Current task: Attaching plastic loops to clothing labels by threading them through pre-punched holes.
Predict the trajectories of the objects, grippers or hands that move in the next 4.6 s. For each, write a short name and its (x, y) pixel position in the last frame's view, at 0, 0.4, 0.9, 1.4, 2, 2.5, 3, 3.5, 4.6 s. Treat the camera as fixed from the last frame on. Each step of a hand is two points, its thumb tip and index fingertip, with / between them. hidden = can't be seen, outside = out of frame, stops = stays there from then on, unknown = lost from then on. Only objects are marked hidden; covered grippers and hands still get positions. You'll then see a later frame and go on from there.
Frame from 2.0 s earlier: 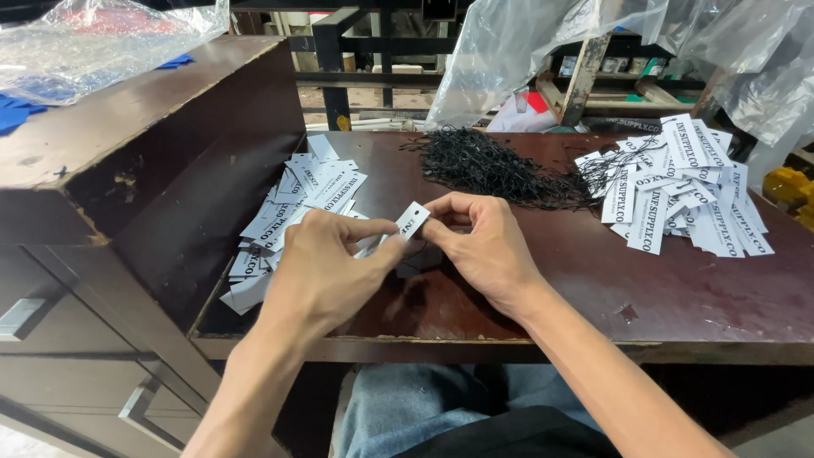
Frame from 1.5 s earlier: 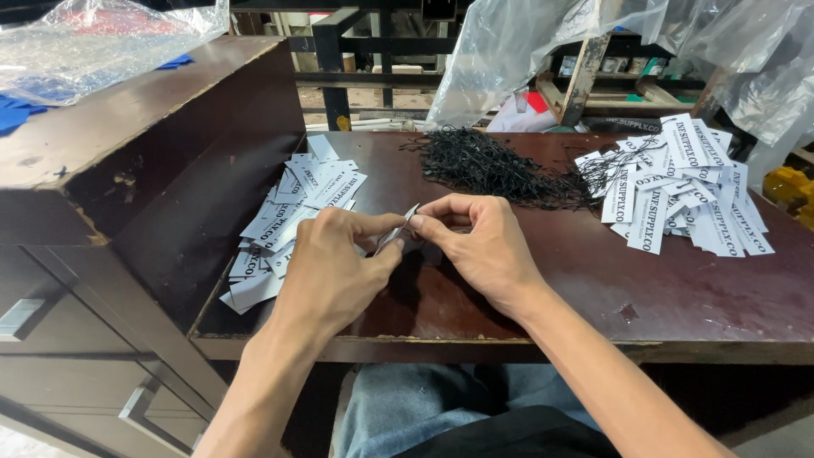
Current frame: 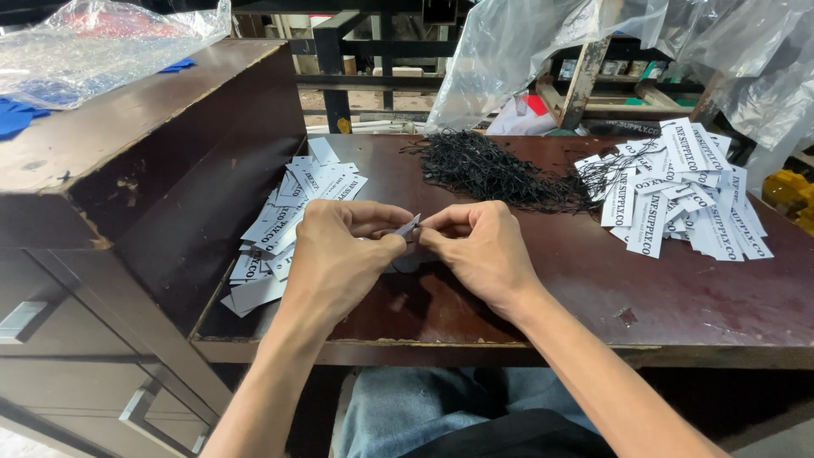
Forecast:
white printed clothing label: (402, 232) (407, 235) (404, 237) (392, 263) (410, 265) (431, 259) (376, 220) (391, 202) (569, 146)
left hand: (396, 243)/(412, 219) (402, 248)/(417, 224) (400, 253)/(420, 228) (411, 226)/(413, 209) (416, 228)/(412, 217) (401, 228)/(398, 219) (343, 195)/(337, 186) (328, 193)/(325, 182) (366, 225)/(359, 222)
right hand: (405, 236)/(409, 230) (405, 234)/(409, 231) (410, 230)/(412, 227) (414, 223)/(410, 218) (409, 221)/(403, 221) (405, 224)/(401, 223) (400, 216)/(400, 224) (421, 223)/(421, 206) (590, 181)/(596, 165)

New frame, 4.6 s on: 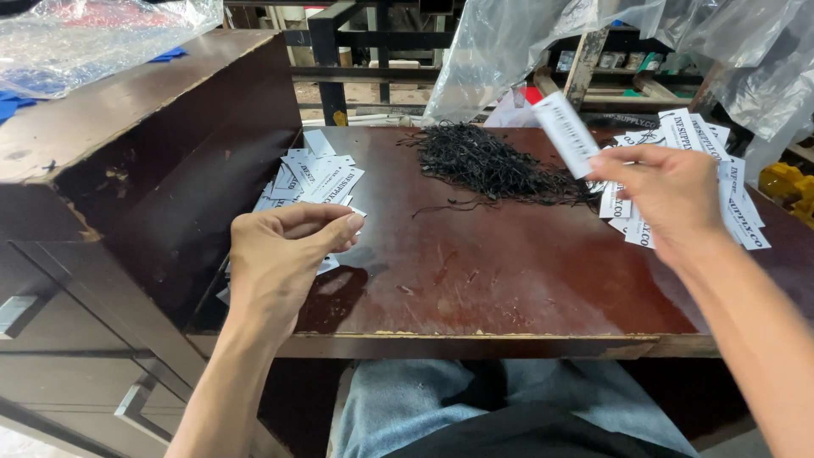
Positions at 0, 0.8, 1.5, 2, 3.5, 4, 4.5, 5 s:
white printed clothing label: (568, 136) (681, 146) stops
thin black plastic loop: (443, 207) (443, 207) (443, 207) hidden hidden hidden (432, 232) (430, 232)
left hand: (363, 217)/(356, 214) (363, 219)/(360, 223) (364, 239)/(370, 238) (362, 236)/(368, 235) (365, 230)/(375, 221) (369, 222)/(391, 229) (349, 181)/(341, 166) (332, 182)/(332, 172)
right hand: (589, 172)/(596, 156) (719, 175)/(702, 169) (425, 212)/(420, 200) (416, 209)/(416, 216) (392, 240)/(358, 215) (371, 223)/(358, 223) (442, 194)/(441, 186) (443, 203)/(440, 189)

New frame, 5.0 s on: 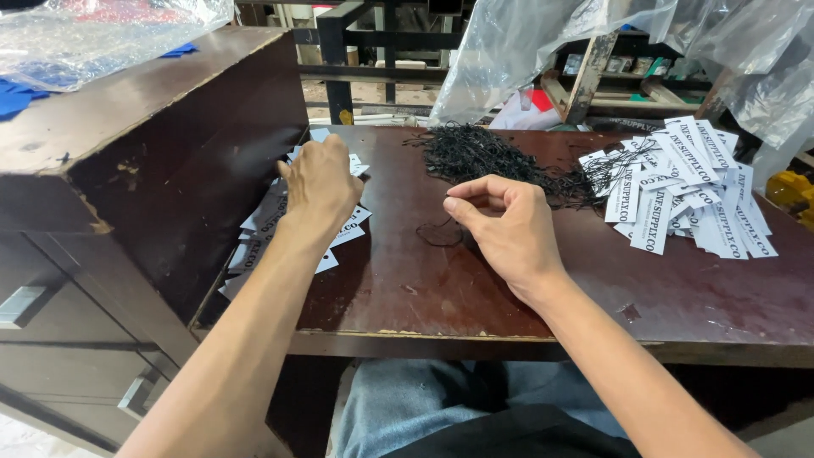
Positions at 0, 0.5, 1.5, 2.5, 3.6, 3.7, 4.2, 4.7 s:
white printed clothing label: hidden hidden (419, 223) (418, 233) (447, 252) (446, 253) (449, 252) (456, 246)
left hand: (339, 181)/(340, 172) (335, 168)/(340, 171) (417, 216)/(423, 192) (449, 220)/(441, 194) (439, 212)/(434, 197) (441, 215)/(434, 201) (435, 213)/(434, 204) (430, 217)/(427, 206)
right hand: (450, 205)/(448, 191) (448, 208)/(446, 194) (439, 206)/(440, 200) (433, 202)/(434, 201) (428, 207)/(424, 208) stops

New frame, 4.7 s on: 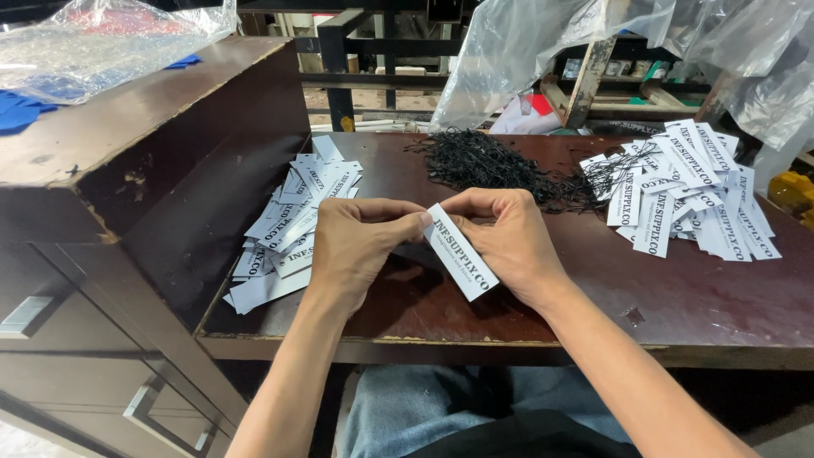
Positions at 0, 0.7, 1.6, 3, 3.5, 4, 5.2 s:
white printed clothing label: (459, 252) (418, 212) (401, 204) (532, 152) (702, 145) hidden hidden
thin black plastic loop: hidden hidden (387, 232) (432, 158) hidden hidden hidden
left hand: (432, 223)/(429, 212) (384, 189)/(378, 182) (363, 183)/(358, 173) (367, 194)/(368, 192) (371, 191)/(371, 195) (387, 193)/(393, 200) (413, 220)/(420, 216)
right hand: (427, 217)/(426, 213) (426, 210)/(425, 213) (440, 217)/(432, 220) (564, 175)/(561, 176) (715, 159)/(705, 166) (704, 173)/(695, 188) (463, 211)/(460, 212)

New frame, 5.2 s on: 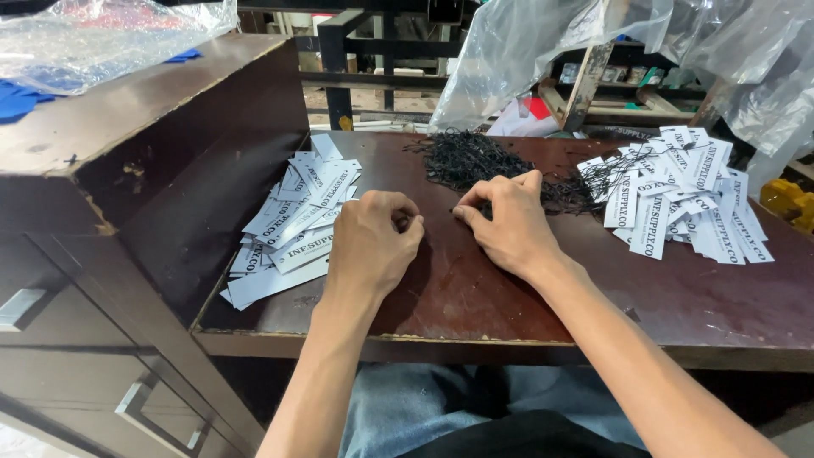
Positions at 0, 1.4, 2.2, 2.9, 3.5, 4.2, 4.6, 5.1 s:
thin black plastic loop: hidden hidden (466, 211) (434, 218) (435, 218) hidden hidden (426, 221)
left hand: (413, 220)/(420, 217) (450, 186)/(460, 182) (409, 165)/(411, 162) (389, 205)/(394, 202) (394, 221)/(387, 213) (435, 215)/(432, 195) (439, 219)/(438, 207) (357, 190)/(365, 187)
right hand: (462, 212)/(459, 213) (458, 195)/(471, 176) (497, 205)/(494, 201) (529, 206)/(509, 193) (504, 204)/(492, 197) (447, 222)/(441, 210) (453, 225)/(448, 220) (455, 220)/(448, 217)

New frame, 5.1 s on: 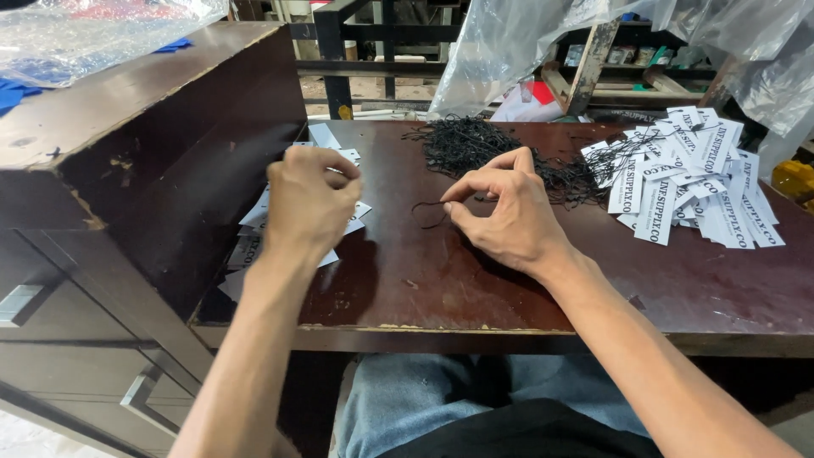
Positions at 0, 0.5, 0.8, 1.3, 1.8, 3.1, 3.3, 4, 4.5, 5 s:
white printed clothing label: hidden hidden hidden (378, 194) (453, 195) (438, 206) (436, 204) (441, 203) (447, 199) (446, 199)
left hand: (353, 180)/(361, 176) (329, 178)/(326, 164) (323, 180)/(321, 163) (393, 187)/(373, 172) (462, 206)/(461, 180) (448, 194)/(447, 178) (446, 192)/(444, 178) (452, 196)/(451, 181) stops
right hand: (454, 208)/(447, 205) (456, 211)/(449, 206) (458, 210)/(449, 206) (456, 201)/(452, 197) (458, 198)/(461, 198) (453, 194)/(456, 191) (451, 199)/(456, 188) (456, 197)/(461, 186) (461, 196)/(466, 193) (461, 197)/(467, 193)

